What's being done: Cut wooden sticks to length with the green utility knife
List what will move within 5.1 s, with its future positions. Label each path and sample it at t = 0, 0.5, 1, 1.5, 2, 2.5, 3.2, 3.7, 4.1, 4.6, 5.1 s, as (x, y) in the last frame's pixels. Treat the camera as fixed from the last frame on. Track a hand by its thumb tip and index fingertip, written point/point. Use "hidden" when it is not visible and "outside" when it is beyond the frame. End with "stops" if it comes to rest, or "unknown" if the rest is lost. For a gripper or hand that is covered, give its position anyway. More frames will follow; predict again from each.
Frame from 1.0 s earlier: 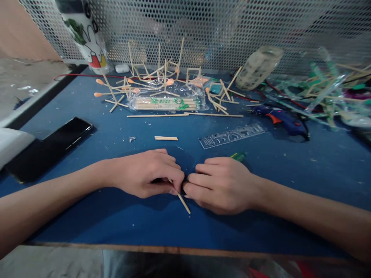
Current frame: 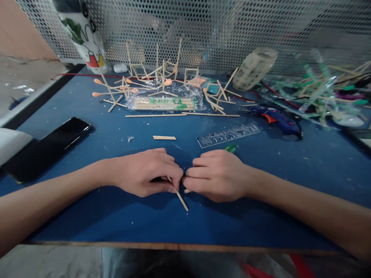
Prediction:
green utility knife: (231, 150) (230, 151) (231, 152) (230, 152) (231, 151) (231, 153) (231, 153) (231, 154) (231, 157) (232, 154) (234, 161)
right hand: (188, 185)/(185, 184) (189, 186)/(183, 186) (188, 186)/(183, 188) (187, 186)/(185, 186) (188, 185)/(185, 187) (188, 185)/(183, 188) (188, 187)/(192, 186) (189, 184)/(195, 189) (187, 188)/(190, 192) (188, 187)/(197, 191) (184, 189)/(188, 194)

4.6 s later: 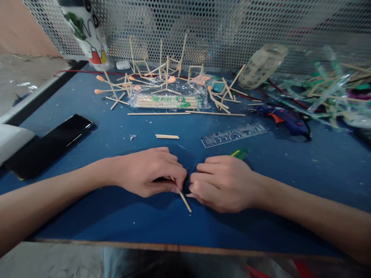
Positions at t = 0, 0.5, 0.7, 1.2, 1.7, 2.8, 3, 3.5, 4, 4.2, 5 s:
green utility knife: (239, 155) (241, 163) (239, 161) (240, 157) stops
right hand: (191, 188)/(201, 192) (188, 190)/(191, 195) (190, 190)/(195, 194) (192, 188)/(198, 193) (193, 189)/(193, 193) (192, 190)/(190, 193) (191, 190)/(191, 194) (191, 188)/(198, 194) (190, 187)/(197, 192) (191, 188)/(197, 192) (191, 189)/(198, 195)

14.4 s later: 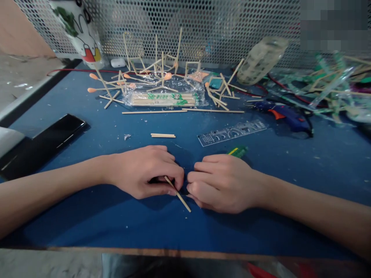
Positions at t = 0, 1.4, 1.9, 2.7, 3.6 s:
green utility knife: (237, 153) (242, 158) (238, 155) (245, 161) (244, 161)
right hand: (191, 189)/(197, 192) (190, 185)/(190, 191) (188, 187)/(191, 192) (187, 188)/(187, 194) (187, 199)/(192, 197)

